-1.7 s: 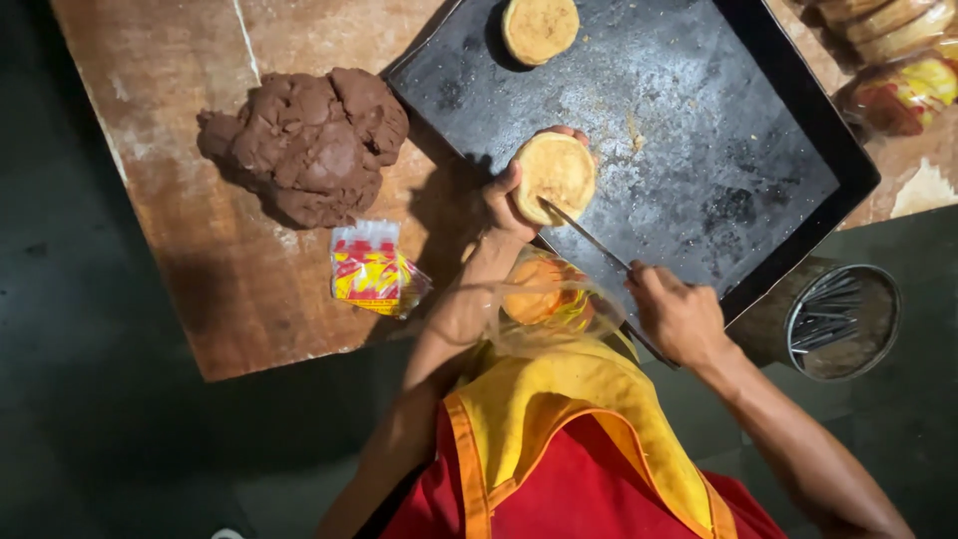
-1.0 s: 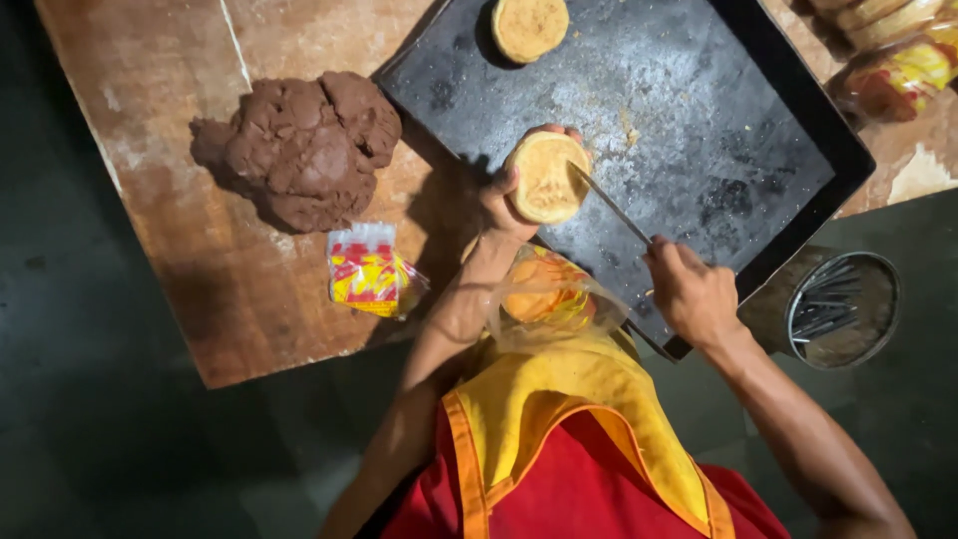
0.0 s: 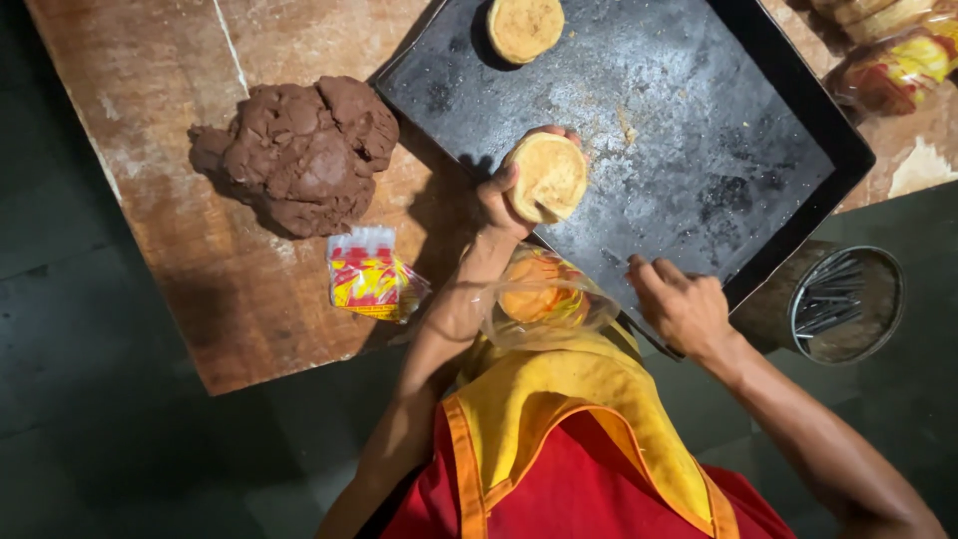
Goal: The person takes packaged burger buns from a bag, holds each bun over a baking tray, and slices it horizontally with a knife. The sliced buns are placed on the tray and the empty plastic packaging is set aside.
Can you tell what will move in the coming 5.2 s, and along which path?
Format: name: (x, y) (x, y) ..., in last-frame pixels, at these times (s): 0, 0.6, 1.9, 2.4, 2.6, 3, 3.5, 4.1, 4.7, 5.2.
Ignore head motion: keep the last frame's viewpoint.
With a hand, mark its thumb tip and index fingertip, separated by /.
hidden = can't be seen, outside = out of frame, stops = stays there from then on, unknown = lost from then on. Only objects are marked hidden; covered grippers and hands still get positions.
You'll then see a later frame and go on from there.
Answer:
round golden bun: (545, 177) (546, 177) (547, 177) (545, 176) (546, 177) (549, 180) (549, 180) (529, 144) (544, 169) (555, 183)
steel knife: (605, 250) (606, 247) (609, 241) (637, 212) (600, 238) (621, 188) (607, 200) (597, 164) (620, 240) (616, 246)
left hand: (509, 170)/(557, 129) (511, 167)/(556, 128) (515, 179)/(554, 125) (504, 177)/(551, 125) (504, 177)/(552, 123) (511, 183)/(552, 130) (521, 194)/(556, 127) (491, 153)/(524, 104) (496, 218)/(523, 162) (549, 226)/(550, 127)
right hand: (638, 281)/(634, 259) (637, 276)/(636, 252) (627, 269)/(633, 255) (645, 246)/(653, 233) (620, 269)/(618, 253) (627, 240)/(633, 228) (620, 228)/(624, 218) (604, 201)/(622, 204) (637, 263)/(657, 270) (637, 271)/(653, 274)

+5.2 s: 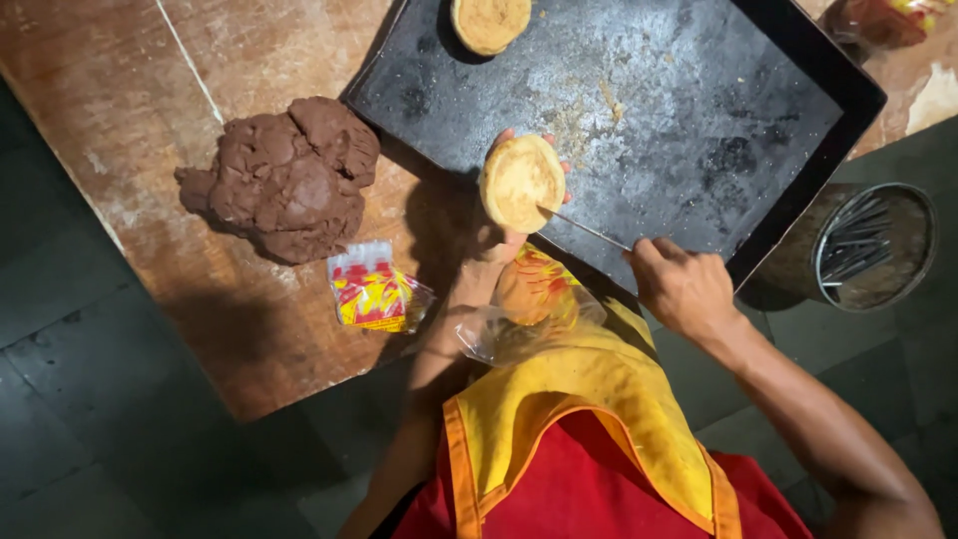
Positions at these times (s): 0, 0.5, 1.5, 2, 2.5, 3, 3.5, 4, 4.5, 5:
round golden bun: (524, 183) (525, 181) (517, 179) (522, 179) (522, 179) (523, 177) (501, 195) (507, 201) (513, 197) (522, 199)
steel knife: (605, 237) (605, 238) (607, 240) (616, 210) (622, 199) (577, 151) (581, 226) (592, 238) (609, 230) (628, 221)
left hand: (523, 227)/(512, 128) (484, 307)/(473, 207) (514, 223)/(502, 134) (520, 226)/(508, 138) (518, 222)/(514, 137) (472, 214)/(514, 131) (470, 203)/(508, 143) (468, 205)/(508, 152) (476, 201)/(525, 143) (482, 205)/(537, 148)
right hand: (629, 260)/(647, 260) (631, 257)/(648, 263) (622, 257)/(641, 266) (631, 240)/(651, 250) (635, 227)/(654, 237) (550, 202)/(574, 184) (602, 254)/(615, 255) (621, 281)/(627, 270) (646, 264)/(649, 259) (655, 260)/(658, 254)

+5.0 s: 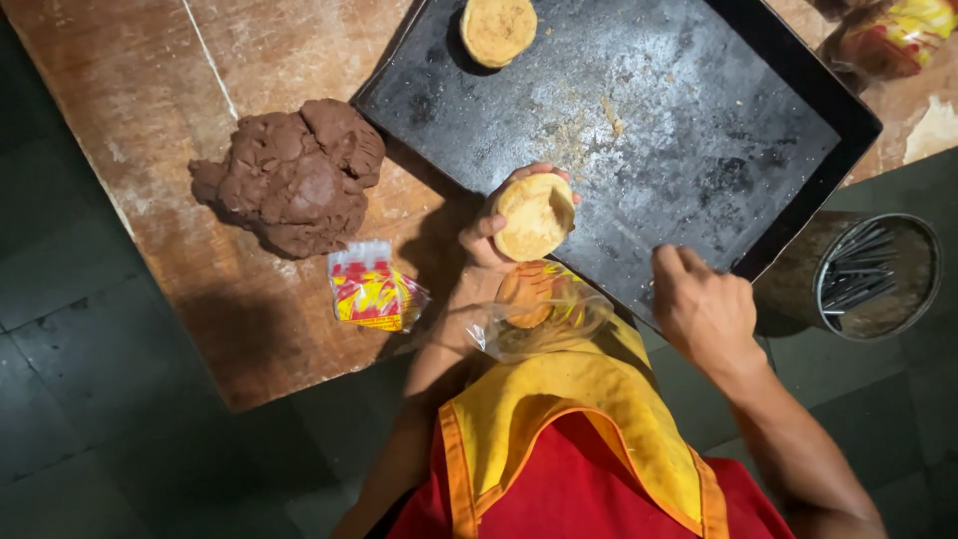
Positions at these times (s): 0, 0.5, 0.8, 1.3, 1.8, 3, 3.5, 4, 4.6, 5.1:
round golden bun: (533, 216) (542, 221) (544, 222) (546, 214) (545, 206) (539, 193) (540, 191) (556, 205) (558, 209) (543, 180)
steel knife: (636, 238) (655, 229) (636, 255) (636, 251) (645, 251) (605, 223) (621, 195) (602, 234) (612, 229) (603, 197)
left hand: (494, 221)/(548, 168) (502, 196)/(565, 181) (507, 192)/(573, 186) (512, 182)/(574, 180) (506, 191)/(565, 162) (504, 210)/(536, 136) (495, 194)/(537, 136) (515, 171)/(573, 154) (530, 171)/(575, 163) (490, 148)/(551, 139)
right hand: (663, 276)/(666, 271) (697, 268)/(689, 240) (683, 287)/(679, 271) (692, 277)/(685, 261) (692, 279)/(692, 267) (634, 246)/(647, 243) (642, 228)/(651, 228) (648, 246)/(645, 237) (655, 260)/(649, 245) (628, 214)/(646, 211)

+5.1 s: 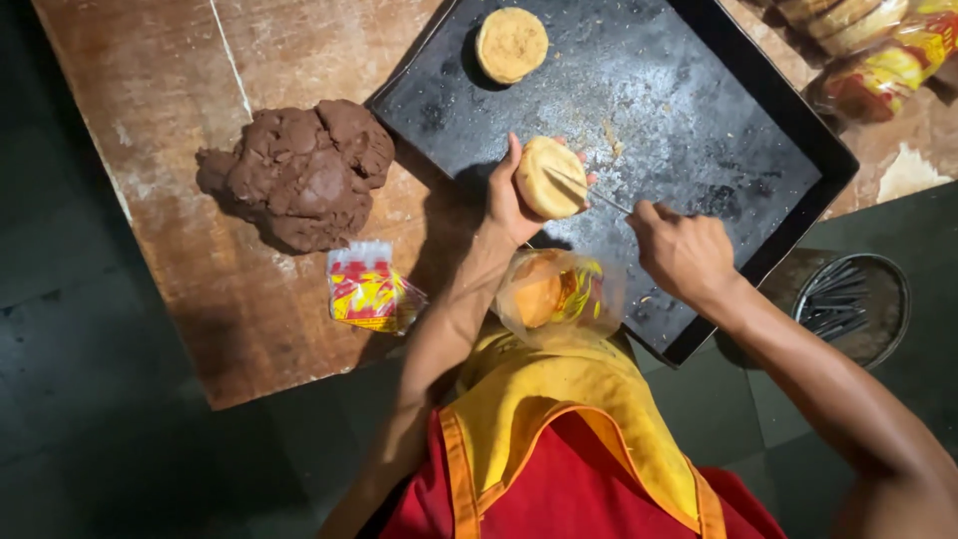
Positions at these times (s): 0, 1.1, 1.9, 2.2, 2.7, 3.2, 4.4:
round golden bun: (551, 178) (544, 208) (550, 200) (555, 201) (550, 200) (560, 194) (551, 220)
steel knife: (611, 202) hidden (599, 228) (592, 226) (629, 187) (616, 169) (626, 169)
left hand: (503, 138)/(563, 138) (564, 239)/(565, 172) (572, 229)/(563, 161) (577, 239)/(567, 162) (574, 225)/(562, 160) (579, 227)/(557, 151) (552, 240)/(573, 178)
right hand: (633, 222)/(650, 221) (659, 203)/(657, 197) (630, 235)/(637, 229) (631, 231)/(632, 224) (655, 205)/(664, 205) (588, 211)/(592, 196) (646, 206)/(657, 218)

